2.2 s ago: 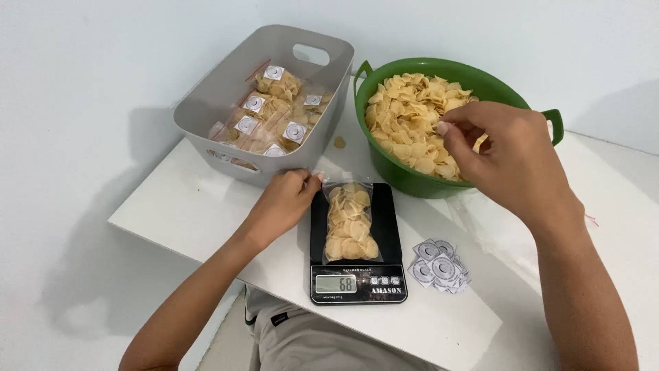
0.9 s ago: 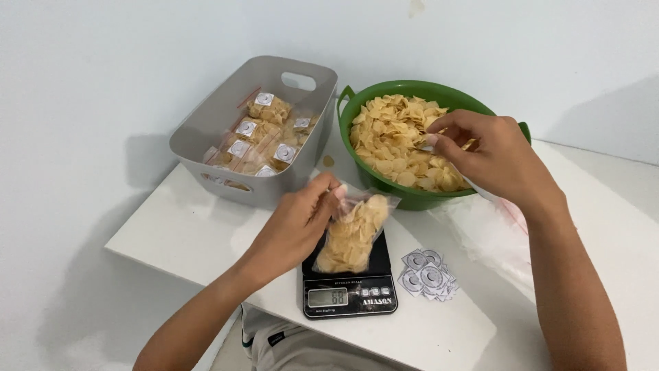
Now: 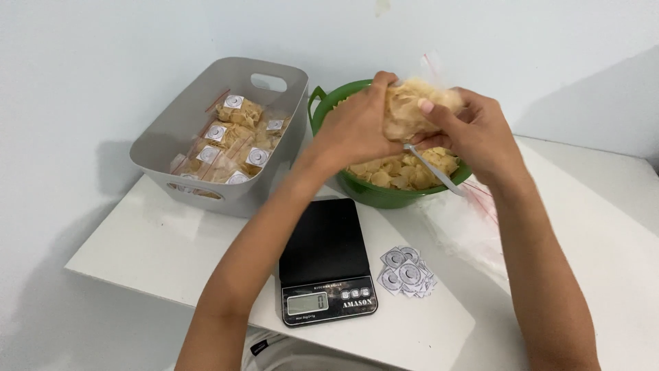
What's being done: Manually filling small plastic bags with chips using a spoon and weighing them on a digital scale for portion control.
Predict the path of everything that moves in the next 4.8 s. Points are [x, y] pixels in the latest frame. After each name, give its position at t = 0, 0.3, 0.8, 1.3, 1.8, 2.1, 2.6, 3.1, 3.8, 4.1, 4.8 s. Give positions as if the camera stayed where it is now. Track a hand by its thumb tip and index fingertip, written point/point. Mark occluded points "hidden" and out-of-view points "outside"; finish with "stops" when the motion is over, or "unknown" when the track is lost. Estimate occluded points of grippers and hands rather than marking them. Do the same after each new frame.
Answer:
clear zip bag of chips: [417, 106] [390, 97] [371, 91] [378, 107] [373, 114] [373, 117] [369, 114] stops
metal spoon: [431, 168] [431, 168] [422, 132] [490, 73] [430, 95] [438, 97] [450, 88] [445, 94] [448, 94] [465, 92] [433, 93]
left hand: [406, 149]/[396, 83] [380, 137]/[378, 81] [380, 115]/[378, 90] [391, 131]/[382, 105] [391, 134]/[375, 93] [388, 135]/[379, 104] [388, 131]/[375, 105] [385, 136]/[377, 104] [384, 136]/[374, 102] [379, 134]/[372, 103] [385, 132]/[376, 103]
right hand: [422, 103]/[422, 103] [421, 188]/[465, 179] [429, 144]/[429, 136] [546, 61]/[516, 67] [483, 87]/[467, 89] [489, 84]/[470, 89] [501, 85]/[487, 85] [491, 79]/[472, 86] [490, 75]/[472, 87] [512, 75]/[496, 82] [484, 90]/[470, 90]

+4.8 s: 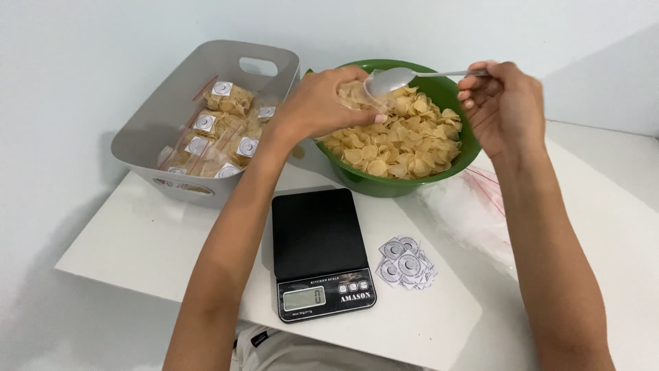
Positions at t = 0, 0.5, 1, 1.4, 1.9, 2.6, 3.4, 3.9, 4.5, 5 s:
metal spoon: [432, 74] [433, 66] [426, 74] [414, 72] [423, 73] [451, 67] [431, 75] [441, 72] [456, 78] [424, 82]
left hand: [381, 118]/[372, 87] [384, 108]/[361, 58] [383, 111]/[359, 61] [388, 108]/[359, 53] [388, 112]/[367, 65] [385, 115]/[370, 79] [382, 114]/[368, 82] [384, 117]/[371, 83] [377, 124]/[370, 93] [382, 124]/[370, 83]
right hand: [489, 69]/[473, 69] [487, 70]/[476, 68] [477, 61]/[461, 64] [457, 80]/[448, 78] [472, 53]/[454, 63] [502, 43]/[480, 59] [479, 53]/[458, 67] [489, 51]/[470, 65] [500, 50]/[480, 68] [467, 55]/[445, 73]

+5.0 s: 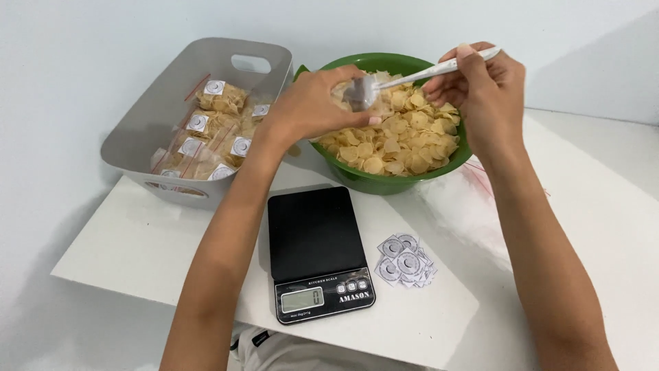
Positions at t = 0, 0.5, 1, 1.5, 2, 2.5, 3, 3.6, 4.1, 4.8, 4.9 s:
clear zip bag of chips: [352, 96] [346, 88] [353, 59] [374, 60] [366, 81] [303, 152] [299, 216] [309, 230] [301, 233] stops
metal spoon: [420, 75] [473, 62] [437, 131] [404, 147] stops
left hand: [378, 120]/[365, 78] [363, 111]/[355, 79] [355, 89]/[350, 39] [391, 85]/[384, 55] [363, 136]/[349, 60] [300, 171]/[290, 132] [294, 225]/[276, 195] [304, 227]/[283, 206] [252, 202]/[251, 195] [244, 188]/[252, 188] [252, 189]/[263, 183]
right hand: [464, 46]/[441, 66] [517, 28]/[495, 53] [457, 144]/[466, 143] [404, 120]/[422, 73] [378, 115]/[387, 107] [312, 174]/[318, 159] [311, 221]/[320, 196] [316, 232]/[331, 210] [380, 156]/[388, 170] [450, 68]/[452, 89] [447, 69]/[449, 92]

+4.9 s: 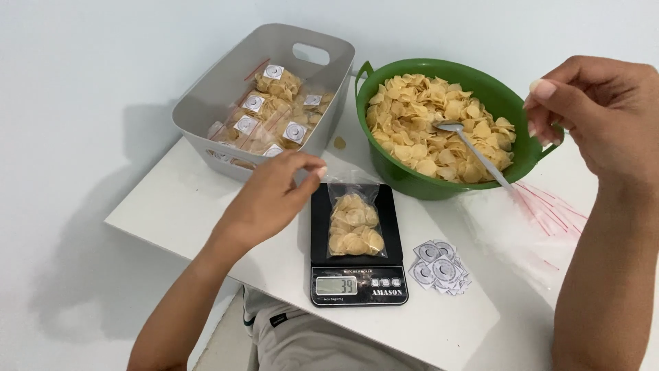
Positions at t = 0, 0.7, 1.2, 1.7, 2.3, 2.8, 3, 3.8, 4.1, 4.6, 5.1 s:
clear zip bag of chips: [355, 221] [356, 224] [393, 238] [448, 175] [468, 95] [433, 67] [431, 64] [433, 71] [436, 79] stops
metal spoon: [477, 153] [477, 153] [477, 153] [477, 153] [477, 153] [477, 153] [491, 147] [577, 99] [526, 108] [495, 112] [496, 101]
left hand: [320, 171]/[324, 168] [354, 174]/[356, 182] [415, 206]/[415, 207] [455, 120]/[448, 125] [471, 135]/[472, 60] [442, 101]/[419, 66] [441, 94]/[431, 61] [437, 108]/[441, 58] [434, 114]/[447, 59] [429, 109]/[434, 41] [429, 109]/[438, 54]
right hand: [535, 83]/[533, 105] [455, 128]/[456, 138] [450, 194]/[415, 193] [488, 154]/[478, 166] [532, 73]/[524, 85] [499, 150]/[522, 162] [501, 174]/[492, 163] [621, 57]/[589, 90] [541, 80]/[522, 103] [511, 99]/[494, 108] [531, 87]/[509, 94]

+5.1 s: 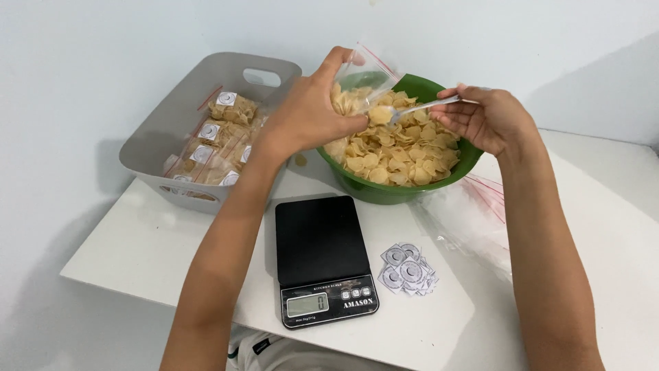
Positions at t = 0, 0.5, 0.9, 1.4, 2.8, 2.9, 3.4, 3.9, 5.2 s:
clear zip bag of chips: [356, 96] [383, 110] [386, 108] [366, 95] [357, 93] [362, 96] [382, 108] [361, 92] [319, 199]
metal spoon: [424, 106] [480, 59] [478, 55] [453, 92] [426, 108] [434, 98] [472, 58] [455, 103] [439, 174]
left hand: [361, 122]/[361, 70] [385, 142]/[372, 91] [389, 133]/[369, 81] [376, 118]/[359, 69] [364, 112]/[347, 67] [374, 118]/[349, 67] [384, 134]/[366, 84] [372, 114]/[344, 68] [309, 219]/[296, 180]
right hand: [459, 88]/[442, 97] [529, 39]/[499, 55] [531, 31]/[497, 47] [476, 61]/[459, 85] [453, 87]/[435, 101] [467, 77]/[447, 90] [523, 33]/[488, 54] [480, 92]/[465, 93] [336, 213]/[337, 204]

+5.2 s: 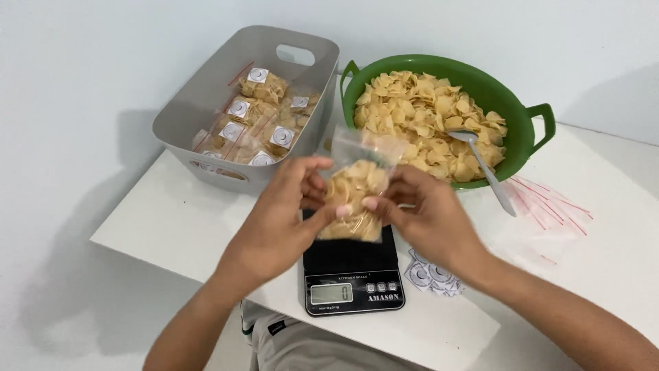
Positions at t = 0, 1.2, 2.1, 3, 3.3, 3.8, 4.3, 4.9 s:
clear zip bag of chips: [357, 189] [342, 225] [346, 227] [393, 212] [433, 161] [461, 116] [411, 85] [382, 62]
metal spoon: [485, 168] [485, 168] [485, 168] [485, 168] [485, 168] [485, 168] [485, 168] [469, 120]
left hand: [346, 209]/[333, 166] [297, 201]/[294, 185] [337, 169]/[334, 158] [418, 166]/[407, 181] [445, 105]/[429, 117] [496, 169]/[482, 39] [412, 122]/[421, 57] [394, 96]/[404, 21]
right hand: [371, 205]/[372, 195] [496, 141]/[499, 128] [474, 128]/[476, 127] [467, 192]/[437, 151] [476, 157]/[467, 164] [499, 78]/[504, 105] [498, 154]/[548, 158] [504, 129]/[472, 137]

